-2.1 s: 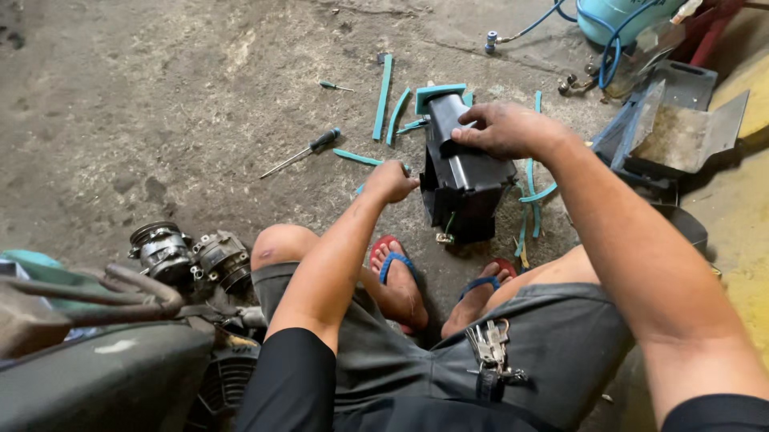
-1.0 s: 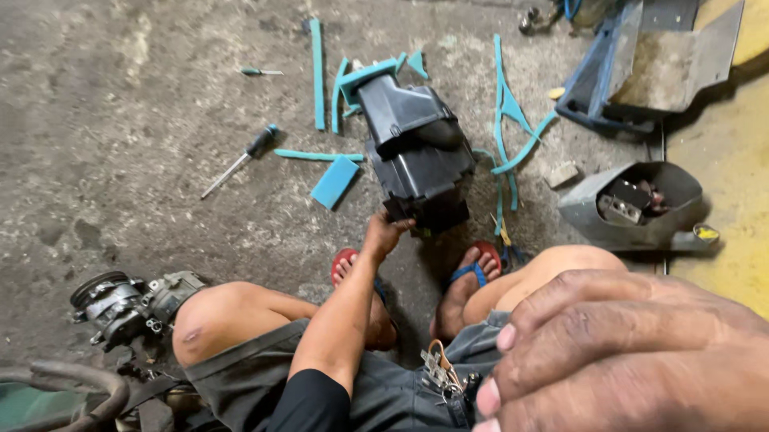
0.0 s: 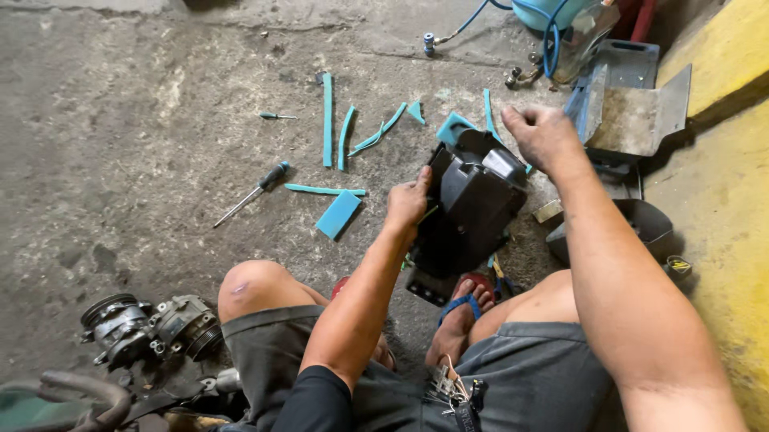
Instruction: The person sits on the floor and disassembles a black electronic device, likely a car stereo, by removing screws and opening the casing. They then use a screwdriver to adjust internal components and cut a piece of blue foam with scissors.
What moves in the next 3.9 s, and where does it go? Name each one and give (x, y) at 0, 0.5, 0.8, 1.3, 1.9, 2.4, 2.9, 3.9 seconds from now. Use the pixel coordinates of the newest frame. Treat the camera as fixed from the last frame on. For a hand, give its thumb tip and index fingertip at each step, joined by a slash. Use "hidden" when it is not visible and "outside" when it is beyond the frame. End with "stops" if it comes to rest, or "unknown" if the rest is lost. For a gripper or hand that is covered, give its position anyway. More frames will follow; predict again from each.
black plastic evaporator housing: (466, 206) (460, 209) (455, 185) (452, 181) (457, 182) (467, 191) stops
thermostat switch with green-sleeved wire: hidden (423, 276) (513, 242) (535, 220) (540, 224) (534, 236) hidden hidden
left hand: (429, 169)/(428, 195) (405, 190)/(426, 206) (446, 185)/(466, 192) (445, 194)/(442, 189) (457, 207)/(453, 208) (458, 229)/(454, 206) (444, 224)/(438, 207) (445, 238)/(453, 203)
right hand: (504, 113)/(513, 118) (486, 185)/(504, 181) (472, 183)/(514, 141) (492, 172)/(502, 144) (490, 170)/(515, 172) (495, 182)/(518, 180) (470, 222)/(453, 197) (470, 225)/(459, 219)

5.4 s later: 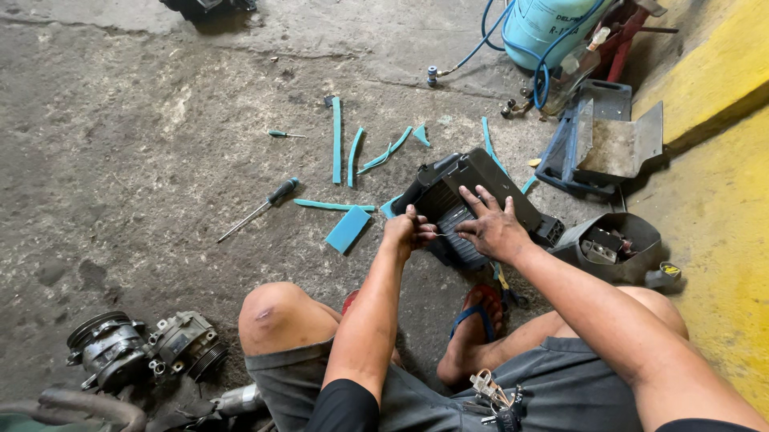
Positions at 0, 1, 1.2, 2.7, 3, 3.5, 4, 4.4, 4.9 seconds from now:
black plastic evaporator housing: (466, 206) (469, 204) (467, 204) (468, 205) (462, 206) (465, 214) (463, 207) (458, 212) (450, 210)
thermostat switch with green-sleeved wire: hidden hidden hidden hidden (502, 242) (538, 195) stops
left hand: (411, 205)/(425, 219) (458, 241)/(446, 246) (462, 242)/(446, 250) (450, 244)/(452, 237) (450, 245)/(448, 240) (451, 245)/(449, 238) (457, 224)/(470, 216) stops
right hand: (460, 239)/(457, 233) (466, 238)/(465, 232) (468, 237)/(468, 233) (472, 241)/(456, 218) (483, 209)/(511, 199) (542, 208)/(530, 194) (538, 212)/(528, 207) (546, 206)/(529, 199) (497, 206)/(480, 197)

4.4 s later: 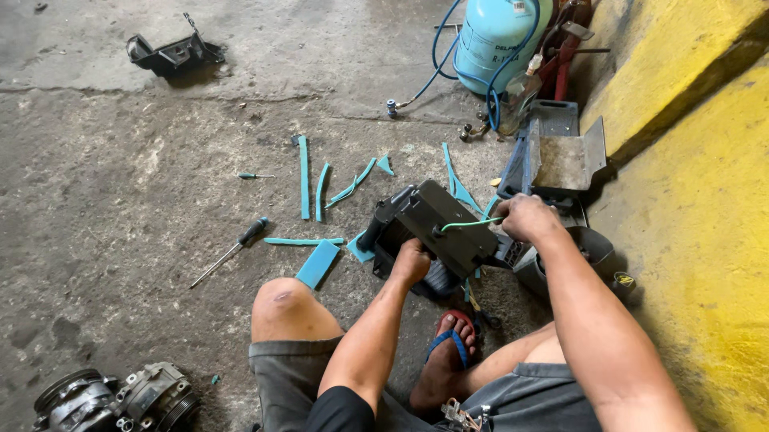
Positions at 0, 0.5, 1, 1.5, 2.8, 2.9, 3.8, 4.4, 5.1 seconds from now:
thermostat switch with green-sleeved wire: (505, 215) (505, 220) (505, 225) (505, 231) (499, 230) (494, 216) (499, 204) (497, 205) (495, 199)
left hand: (431, 250)/(439, 245) (434, 250)/(440, 243) (424, 261)/(433, 245) (417, 271)/(401, 275) (389, 259)/(387, 258) (392, 265)/(389, 265) (385, 260)/(379, 261) (388, 248)/(379, 250) (379, 253)/(381, 252)
right hand: (511, 226)/(495, 219) (465, 229)/(449, 221) (467, 234)/(451, 219) (431, 260)/(423, 257) (408, 260)/(402, 253) (404, 262)/(401, 253) (397, 256)/(400, 251) (397, 250)/(410, 256) (395, 250)/(407, 253)

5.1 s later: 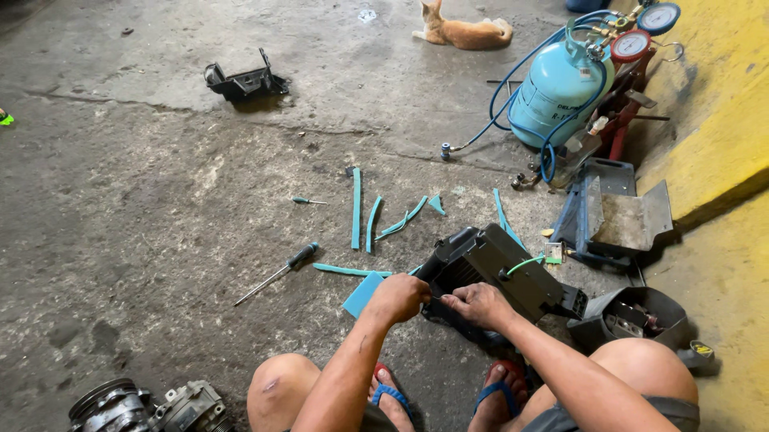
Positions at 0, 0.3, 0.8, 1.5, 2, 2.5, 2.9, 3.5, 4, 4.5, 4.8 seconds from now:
thermostat switch with green-sleeved wire: (553, 253) (553, 249) (553, 249) (559, 257) (558, 249) (548, 240) (549, 250) (557, 266) (556, 271) (554, 265) (558, 269)
left hand: (426, 298)/(427, 296) (426, 302)/(428, 300) (423, 313)/(425, 309) (424, 301)/(425, 299) (420, 309)/(427, 321) (417, 320)/(429, 322) (420, 309)/(419, 309) (440, 297)/(422, 299) (439, 293)/(425, 293) (436, 294)/(418, 298) (435, 300)/(422, 300)
right hand: (444, 297)/(453, 300) (447, 300)/(459, 305) (446, 304)/(464, 307) (449, 299)/(461, 303) (453, 304)/(470, 306) (449, 305)/(464, 307) (446, 298)/(459, 303) (446, 291)/(458, 300) (446, 291)/(456, 300) (445, 293)/(458, 300) (443, 299)/(451, 304)

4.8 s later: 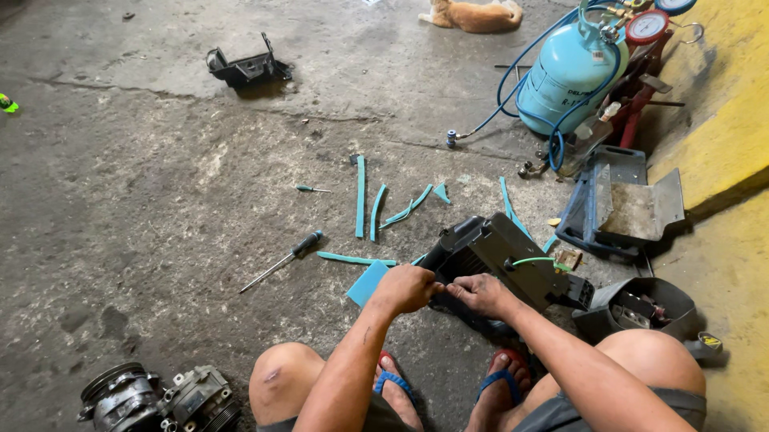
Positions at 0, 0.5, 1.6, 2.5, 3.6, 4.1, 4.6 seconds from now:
thermostat switch with green-sleeved wire: (567, 258) (566, 265) (568, 282) (569, 269) (559, 265) (555, 262) (550, 256)
left hand: (441, 288)/(428, 289) (397, 278)/(386, 275) (396, 256)/(412, 270) (425, 279)/(424, 295) (453, 318)/(436, 335) (453, 326)/(437, 336) (451, 325)/(439, 345)
right hand: (449, 288)/(457, 293) (448, 289)/(461, 298) (444, 293)/(455, 301) (447, 316)/(461, 316) (453, 335)/(455, 329) stops

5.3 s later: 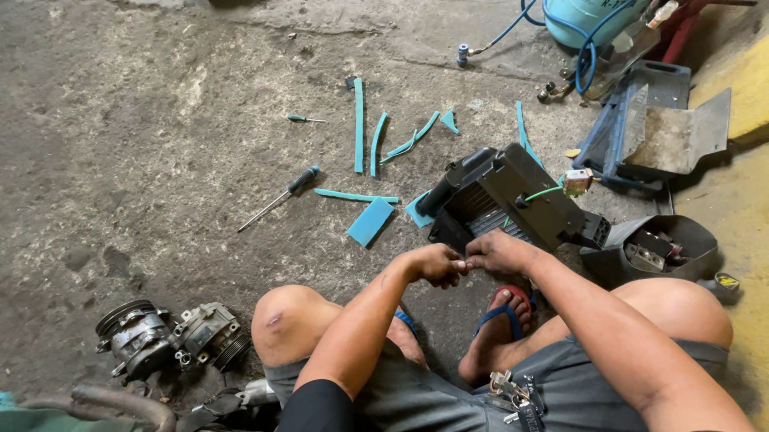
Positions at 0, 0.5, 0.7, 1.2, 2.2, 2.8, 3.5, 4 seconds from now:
black plastic evaporator housing: (499, 204) (501, 197) (502, 195) (486, 179) (495, 178) stops
thermostat switch with green-sleeved wire: (577, 182) (581, 165) (571, 151) (517, 128) (521, 129) (519, 117) (520, 125) (525, 123)
left hand: (466, 265)/(464, 274) (470, 258)/(468, 267) (470, 249)/(467, 259) (464, 211)/(463, 215) (469, 176)/(478, 182) (465, 171)/(483, 174) (483, 173)/(489, 179) (496, 187)/(493, 186)
right hand: (466, 265)/(471, 260) (473, 252)/(477, 247) (472, 244)/(477, 240) (470, 208)/(479, 206) (485, 195)/(480, 187) (498, 180)/(493, 173) (488, 186)/(489, 185) (497, 186)/(498, 193)

